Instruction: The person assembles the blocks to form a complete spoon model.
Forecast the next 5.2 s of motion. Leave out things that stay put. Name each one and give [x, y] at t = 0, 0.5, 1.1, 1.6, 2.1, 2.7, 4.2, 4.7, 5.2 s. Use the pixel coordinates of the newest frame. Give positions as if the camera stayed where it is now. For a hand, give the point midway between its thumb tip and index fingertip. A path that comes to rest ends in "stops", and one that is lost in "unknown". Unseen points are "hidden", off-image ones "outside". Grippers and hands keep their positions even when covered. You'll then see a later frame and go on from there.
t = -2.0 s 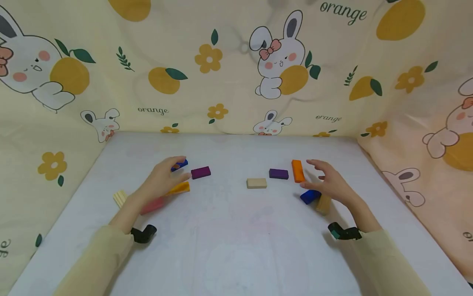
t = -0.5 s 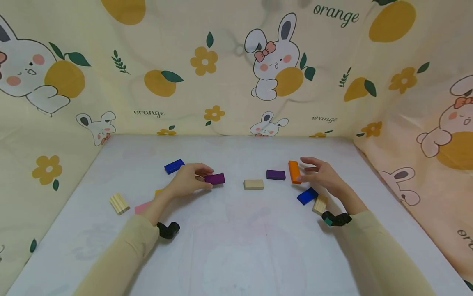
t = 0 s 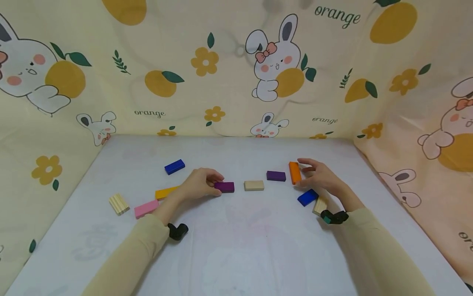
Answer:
long orange block: [295, 173] [295, 173] [295, 174] [294, 173] [281, 173] [248, 196] [232, 206] stops
right hand: [300, 172] [300, 174] [298, 174] [298, 172] [285, 174] [253, 196] [237, 205] stops

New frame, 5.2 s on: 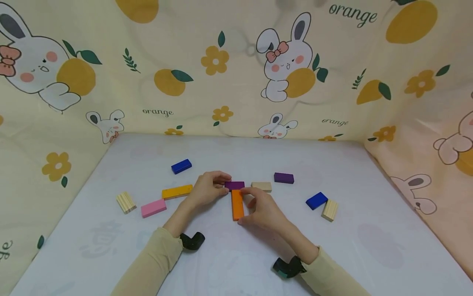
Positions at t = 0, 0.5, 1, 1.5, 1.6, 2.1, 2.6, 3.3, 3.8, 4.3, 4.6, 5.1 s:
plain tan wooden block: [262, 187] [262, 187] [262, 187] [262, 187] [262, 187] [262, 187] [261, 188] [262, 192] [261, 192] [261, 195] stops
left hand: [234, 184] [235, 184] [235, 184] [242, 193] [243, 195] [242, 198] stops
right hand: [244, 206] [244, 207] [243, 207] [256, 194] [262, 189] [276, 182] [272, 188] [268, 193] [266, 194] stops

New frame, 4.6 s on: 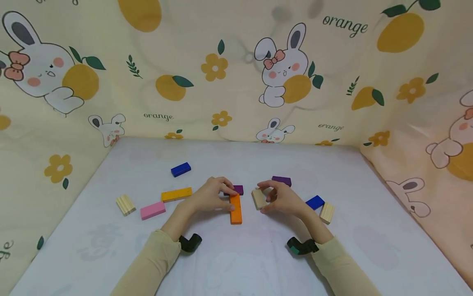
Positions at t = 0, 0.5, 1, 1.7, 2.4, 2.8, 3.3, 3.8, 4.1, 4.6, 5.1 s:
plain tan wooden block: [259, 198] [259, 199] [253, 207] [246, 238] [240, 235] stops
right hand: [263, 198] [262, 198] [258, 204] [251, 233] [244, 229] stops

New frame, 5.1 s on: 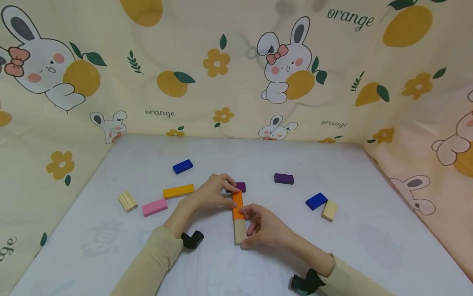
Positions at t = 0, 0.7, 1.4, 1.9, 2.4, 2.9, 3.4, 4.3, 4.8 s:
pale wood-grain block: [330, 210] [330, 210] [330, 210] [330, 210] [329, 210] [335, 208] [323, 200] [259, 251] [252, 258]
right hand: [245, 227] [313, 199] [335, 204] [333, 208] [333, 210] [338, 208] [326, 199] [263, 249] [256, 256]

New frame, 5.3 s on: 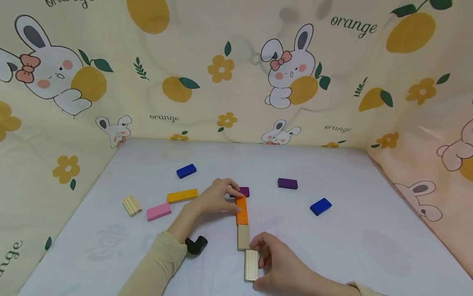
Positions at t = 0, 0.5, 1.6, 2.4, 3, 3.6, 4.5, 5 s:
right hand: [256, 265] [253, 262] [252, 262] [252, 257] [252, 223] [247, 227] stops

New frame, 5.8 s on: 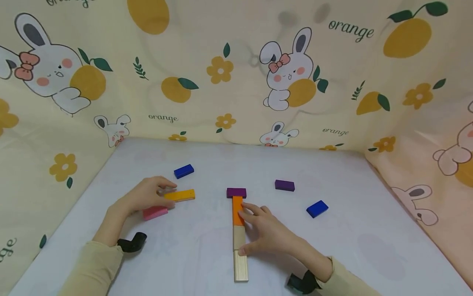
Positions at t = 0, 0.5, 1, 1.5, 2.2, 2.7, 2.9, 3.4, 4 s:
long yellow block: [180, 196] [180, 196] [180, 195] [179, 195] [194, 182] [234, 180] [237, 180] [233, 181] [235, 184]
left hand: [181, 195] [174, 194] [177, 196] [178, 196] [194, 187] [233, 182] [236, 182] [233, 181] [232, 185]

